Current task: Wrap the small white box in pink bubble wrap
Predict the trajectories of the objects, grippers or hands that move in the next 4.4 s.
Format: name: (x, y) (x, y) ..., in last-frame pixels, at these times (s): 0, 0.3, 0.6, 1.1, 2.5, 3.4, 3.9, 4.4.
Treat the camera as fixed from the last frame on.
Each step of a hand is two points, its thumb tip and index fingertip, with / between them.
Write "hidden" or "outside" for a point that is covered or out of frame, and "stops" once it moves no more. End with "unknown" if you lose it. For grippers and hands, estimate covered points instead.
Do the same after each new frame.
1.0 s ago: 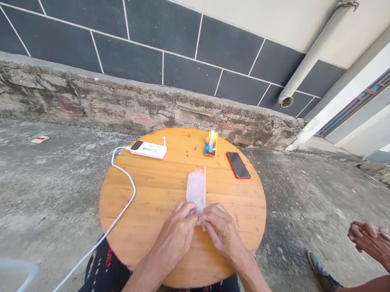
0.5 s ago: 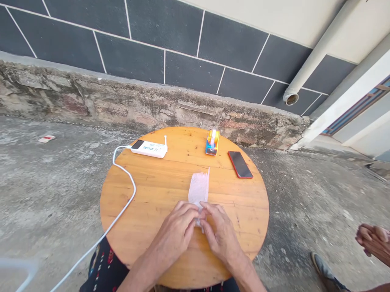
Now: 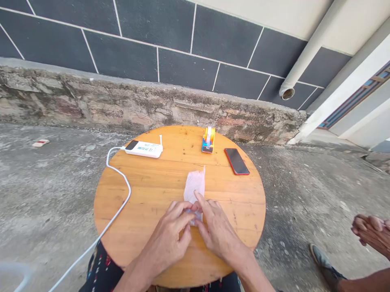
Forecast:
pink bubble wrap: (194, 191) (195, 193) (196, 195) (194, 192) (194, 192) (195, 191) (194, 199) (193, 202)
left hand: (186, 225)/(201, 222) (191, 216)/(198, 221) (190, 217)/(197, 223) (189, 217)/(197, 222) (192, 214)/(198, 221) (194, 212)/(198, 221) (192, 219)/(197, 227) (193, 232)/(201, 234)
right hand: (201, 221)/(195, 194) (208, 223)/(199, 198) (219, 212)/(212, 209) (207, 193)/(198, 197) (204, 209)/(194, 201) (202, 221)/(198, 202) (202, 231)/(198, 210) (201, 234)/(191, 219)

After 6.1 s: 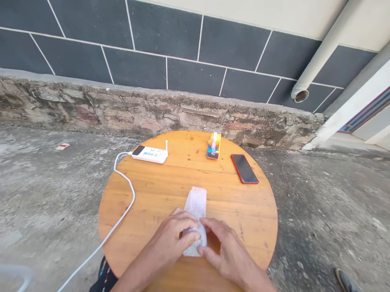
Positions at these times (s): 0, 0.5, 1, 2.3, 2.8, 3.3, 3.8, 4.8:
pink bubble wrap: (196, 217) (195, 216) (195, 216) (193, 208) (189, 221) stops
small white box: hidden (194, 232) (195, 230) (194, 211) (190, 226) stops
left hand: (195, 232)/(203, 237) (196, 217)/(189, 230) (192, 217)/(197, 212) (187, 196)/(188, 208) (184, 230)/(188, 215) (183, 227)/(188, 217) (184, 227)/(188, 218) (184, 232)/(188, 218)
right hand: (204, 248)/(198, 221) (202, 234)/(197, 222) (198, 241)/(193, 220) (194, 204)/(195, 205) (191, 220)/(191, 223) (198, 198)/(195, 201) (189, 201)/(197, 211) (193, 199)/(193, 205)

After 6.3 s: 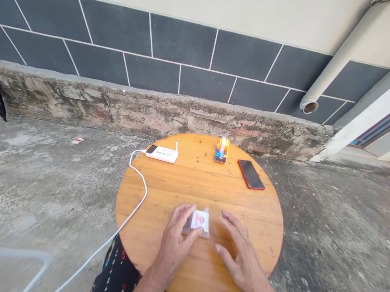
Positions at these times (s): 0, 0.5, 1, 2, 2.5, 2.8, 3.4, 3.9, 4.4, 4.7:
pink bubble wrap: (198, 221) (198, 221) (200, 215) (201, 214) (201, 214) (201, 211) (199, 213) (200, 207) stops
small white box: (200, 221) (199, 221) (203, 214) (203, 213) (203, 213) (204, 210) (202, 212) (202, 206) stops
left hand: (195, 226)/(196, 208) (196, 226)/(194, 203) (192, 226)/(190, 199) (190, 223)/(194, 202) (190, 223)/(193, 203) (190, 225)/(190, 202) (190, 222)/(191, 202) (187, 221)/(186, 200) (187, 215)/(193, 215) (186, 213)/(192, 215)
right hand: (221, 243)/(221, 217) (206, 233)/(208, 206) (208, 227)/(212, 201) stops

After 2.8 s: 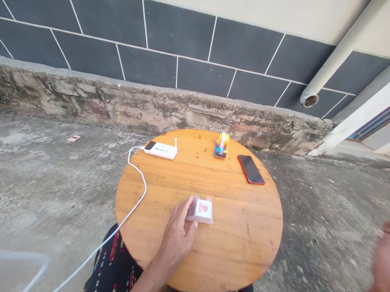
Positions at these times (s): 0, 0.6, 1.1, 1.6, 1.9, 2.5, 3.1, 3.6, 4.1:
left hand: (190, 224)/(190, 202) (190, 221)/(190, 201) (187, 221)/(186, 199) (187, 214)/(193, 214) (186, 213)/(191, 214) (185, 217)/(191, 224) (185, 212)/(190, 215) (186, 216)/(187, 223) (185, 214)/(190, 217)

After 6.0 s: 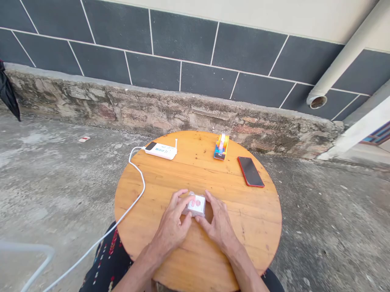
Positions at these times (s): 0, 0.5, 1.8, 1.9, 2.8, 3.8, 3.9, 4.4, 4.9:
left hand: (186, 213)/(195, 197) (185, 214)/(189, 187) (180, 216)/(191, 200) (181, 215)/(190, 199) (183, 212)/(194, 197) (191, 217)/(192, 190) stops

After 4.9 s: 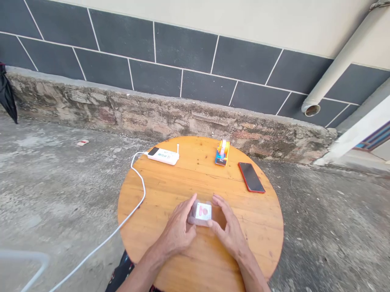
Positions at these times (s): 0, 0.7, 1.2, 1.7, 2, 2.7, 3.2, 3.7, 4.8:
pink bubble wrap: (201, 213) (199, 214) (199, 214) (199, 217) (201, 218) (206, 213) (206, 214) (206, 218) (210, 222)
small white box: (204, 212) (201, 213) (202, 214) (204, 219) (205, 225) (204, 227) (202, 230) stops
left hand: (190, 226)/(196, 196) (189, 223)/(195, 196) (196, 225)/(193, 193) (200, 219)/(194, 194) (201, 226)/(197, 194) (199, 239)/(202, 203) (199, 241)/(207, 218) (200, 236)/(205, 217) (211, 195)/(209, 200)
right hand: (209, 220)/(213, 199) (209, 209)/(204, 212) (208, 205)/(206, 208) (209, 201)/(207, 204) (214, 196)/(212, 199) (219, 179)/(218, 182) (221, 171)/(219, 176) (210, 203)/(215, 207) (230, 200)/(232, 206)

